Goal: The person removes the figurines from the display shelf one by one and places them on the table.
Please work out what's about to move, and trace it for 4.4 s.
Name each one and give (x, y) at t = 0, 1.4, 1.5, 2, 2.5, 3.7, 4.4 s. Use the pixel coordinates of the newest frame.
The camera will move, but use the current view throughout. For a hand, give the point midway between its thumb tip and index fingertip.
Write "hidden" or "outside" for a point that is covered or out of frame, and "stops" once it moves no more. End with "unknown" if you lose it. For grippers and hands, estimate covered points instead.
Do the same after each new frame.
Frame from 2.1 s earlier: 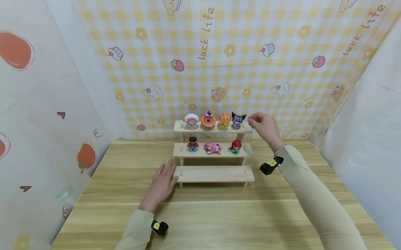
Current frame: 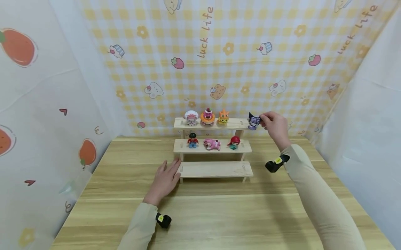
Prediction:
black and purple Kuromi figurine: (254, 122) (259, 166) (257, 168) stops
right hand: (260, 116) (263, 163) (262, 165) (261, 167) (265, 157) (237, 115) (223, 110)

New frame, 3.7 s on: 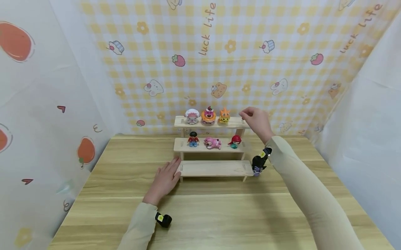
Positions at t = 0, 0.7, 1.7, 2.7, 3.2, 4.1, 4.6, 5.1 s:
small orange and yellow figurine: (224, 117) (224, 116) (229, 115) (255, 120) (263, 132) (269, 160) (269, 167) (269, 167)
right hand: (238, 114) (224, 108) (227, 108) (254, 115) (262, 127) (268, 155) (267, 162) (268, 161)

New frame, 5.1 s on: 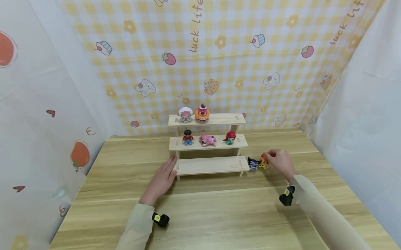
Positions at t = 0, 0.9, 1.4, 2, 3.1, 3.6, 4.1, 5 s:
pink bear figurine in orange donut costume: (202, 113) (202, 113) (202, 113) (202, 113) (202, 115) (213, 113) (238, 113) (276, 138)
right hand: (263, 156) (246, 129) (231, 116) (214, 109) (199, 106) (211, 104) (237, 105) (277, 131)

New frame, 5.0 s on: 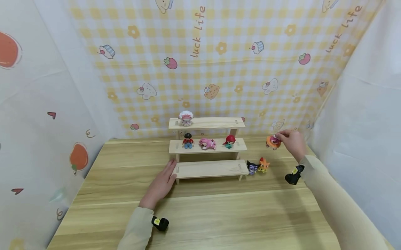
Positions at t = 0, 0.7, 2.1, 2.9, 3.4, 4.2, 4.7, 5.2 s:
pink bear figurine in orange donut costume: (274, 142) (277, 164) stops
right hand: (275, 135) (278, 157) (278, 156) (257, 133) (239, 123) (203, 113) (187, 112) (183, 114)

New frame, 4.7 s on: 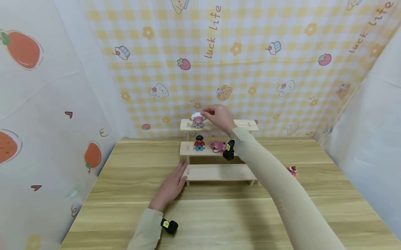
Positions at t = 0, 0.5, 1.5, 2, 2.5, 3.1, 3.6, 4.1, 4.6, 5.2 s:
pink figurine with white bonnet: (198, 119) (198, 120) (209, 120) (231, 117) (254, 120) (289, 134) (305, 155) (310, 170) (311, 178) (313, 179)
right hand: (199, 113) (195, 115) (207, 114) (230, 112) (254, 114) (288, 128) (305, 150) (309, 165) (309, 173) (312, 169)

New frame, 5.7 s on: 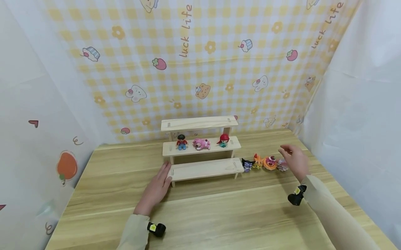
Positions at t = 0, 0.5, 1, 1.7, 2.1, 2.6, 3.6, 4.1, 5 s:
red-haired mermaid figurine: (223, 140) (223, 140) (223, 140) (223, 141) (223, 141) (234, 142) (280, 163) (279, 170) (278, 173)
right hand: (279, 148) (256, 134) (236, 131) (222, 136) (222, 138) (233, 139) (281, 160) (280, 169) (281, 168)

